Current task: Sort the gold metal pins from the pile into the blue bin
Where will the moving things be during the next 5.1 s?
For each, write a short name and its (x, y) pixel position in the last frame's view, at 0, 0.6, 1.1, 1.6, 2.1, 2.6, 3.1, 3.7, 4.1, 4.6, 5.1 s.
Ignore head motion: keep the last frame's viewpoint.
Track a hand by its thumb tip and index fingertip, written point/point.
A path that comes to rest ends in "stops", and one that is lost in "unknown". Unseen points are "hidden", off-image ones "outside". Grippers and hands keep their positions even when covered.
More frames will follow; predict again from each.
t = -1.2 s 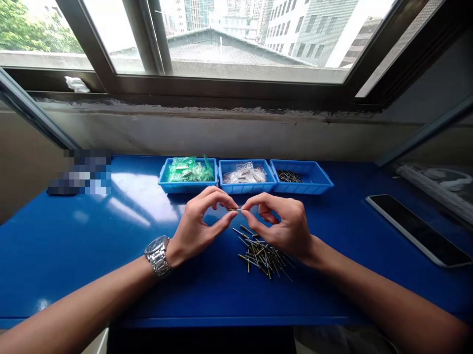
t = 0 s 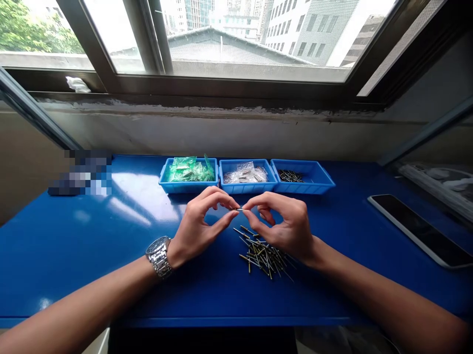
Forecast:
gold-tipped metal pin: hidden hidden hidden hidden (263, 235) (262, 235) (255, 224) (243, 218) (240, 211) stops
left hand: (239, 212)/(239, 208) (238, 211)/(238, 208) (238, 210)/(238, 208) (239, 212)/(240, 210) (231, 206)/(237, 204) (232, 206)/(238, 205) (232, 207)/(238, 206) (241, 219)/(241, 217) (239, 212)/(238, 212) stops
right hand: (245, 213)/(246, 211) (243, 214)/(242, 212) (246, 212)/(245, 210) (244, 216)/(243, 215) (296, 170)/(298, 172) (269, 233)/(270, 235) (267, 228)/(269, 230) (248, 223)/(248, 219) (246, 215)/(248, 213) (246, 216)/(247, 213) (243, 218)/(243, 215)

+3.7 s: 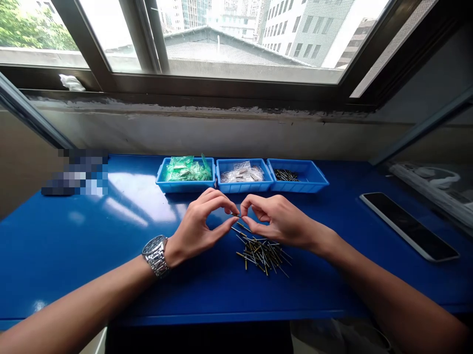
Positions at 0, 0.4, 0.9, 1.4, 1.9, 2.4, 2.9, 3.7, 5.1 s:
left hand: (237, 217)/(238, 215) (235, 211)/(234, 211) (236, 213)/(236, 211) (234, 211)/(235, 209) (239, 219)/(240, 219) (235, 214)/(237, 211) (235, 212)/(236, 209) (233, 212)/(235, 209) (227, 204)/(233, 199)
right hand: (244, 221)/(244, 218) (242, 213)/(245, 211) (242, 214)/(244, 212) (239, 216)/(239, 214) (239, 223)/(240, 219) (235, 221)/(234, 216) (241, 214)/(242, 211) (238, 215)/(238, 213) (272, 191)/(275, 192)

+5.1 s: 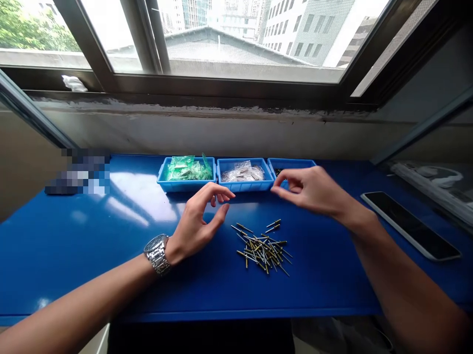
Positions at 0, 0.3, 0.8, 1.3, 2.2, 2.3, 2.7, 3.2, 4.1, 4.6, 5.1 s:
gold-tipped metal pin: (244, 227) (244, 228) (241, 220) (239, 214) (238, 216) (237, 210) (234, 211) (237, 215) (236, 207) stops
left hand: (228, 203)/(234, 198) (229, 205)/(235, 200) (230, 205)/(236, 200) (236, 216)/(239, 214) (238, 216)/(240, 214) (235, 213)/(237, 210) (236, 213)/(237, 209) (238, 217)/(240, 215) (235, 208)/(237, 207) stops
right hand: (272, 190)/(276, 191) (253, 230)/(256, 230) (250, 220)/(252, 219) (244, 218)/(245, 215) (242, 219)/(243, 216) (244, 215)/(245, 213) (238, 217)/(236, 212) (239, 219)/(240, 216) (243, 211)/(243, 210) stops

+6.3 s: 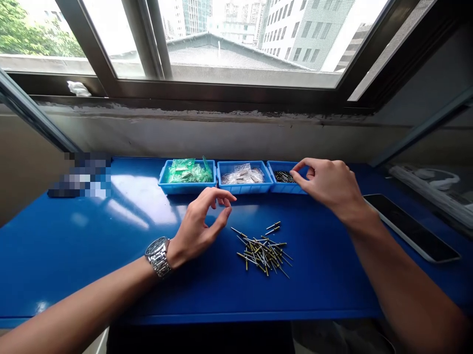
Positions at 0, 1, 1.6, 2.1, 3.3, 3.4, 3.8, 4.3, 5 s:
gold-tipped metal pin: (273, 225) (263, 209) (241, 216) (234, 210) (235, 212) (235, 213) (237, 210) (237, 212) (237, 216)
left hand: (229, 208)/(235, 202) (232, 209)/(238, 206) (241, 220)/(242, 215) (235, 212)/(235, 210) (235, 213)/(236, 211) (236, 216)/(238, 213) (235, 211)/(235, 211) (236, 215)/(237, 212) (239, 218)/(238, 216)
right hand: (293, 173)/(296, 173) (265, 212)/(267, 213) (246, 216)/(248, 215) (242, 215)/(242, 214) (242, 216)/(242, 213) (239, 220)/(239, 216) (243, 214)/(245, 213) (243, 216)/(245, 214) (241, 219)/(243, 216)

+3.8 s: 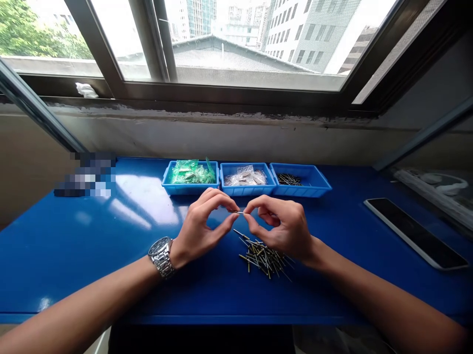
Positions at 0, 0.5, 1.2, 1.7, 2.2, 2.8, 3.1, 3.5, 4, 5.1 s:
gold-tipped metal pin: (276, 234) (276, 234) (276, 234) (276, 234) (276, 234) (273, 235) (268, 220) (254, 215) (243, 217) (242, 220)
right hand: (246, 216)/(248, 215) (246, 218)/(248, 216) (244, 221)/(246, 218) (243, 221)/(242, 219) (296, 171)/(301, 173) (273, 236)/(277, 238) (270, 224)/(274, 228) (256, 214)/(260, 214) (249, 218)/(252, 217) (245, 223)/(245, 221)

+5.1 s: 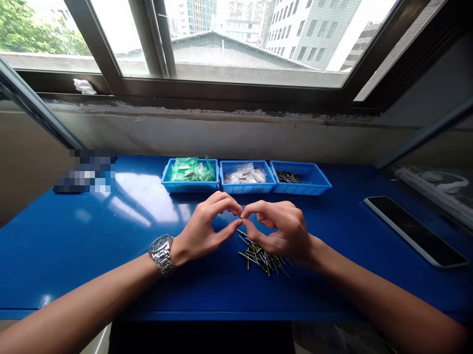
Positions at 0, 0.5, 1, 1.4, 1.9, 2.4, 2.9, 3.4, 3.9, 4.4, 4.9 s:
gold-tipped metal pin: (242, 217) (238, 214) (241, 214) (241, 214) (238, 214) (242, 217) (266, 182) hidden hidden hidden hidden
gold-tipped metal pin: (243, 233) (243, 233) (243, 233) (243, 233) (243, 233) (243, 233) (243, 233) (243, 233) (245, 232) (241, 209) (240, 211)
left hand: (242, 220)/(243, 218) (240, 217)/(241, 215) (240, 215)/(240, 214) (239, 217)/(240, 215) (239, 215)/(240, 213) (241, 218)/(241, 216) (233, 205)/(236, 203) (229, 202)/(232, 215) (228, 202)/(235, 217) (236, 210)/(238, 203) (238, 210)/(237, 209)
right hand: (245, 221)/(244, 219) (240, 221)/(239, 216) (246, 217)/(247, 217) (246, 216)/(249, 216) (243, 219)/(243, 217) (245, 219)/(247, 218) (270, 185)/(270, 185) (251, 221)/(241, 219) (250, 224)/(247, 225) (250, 213)/(248, 210) (244, 216)/(244, 212)

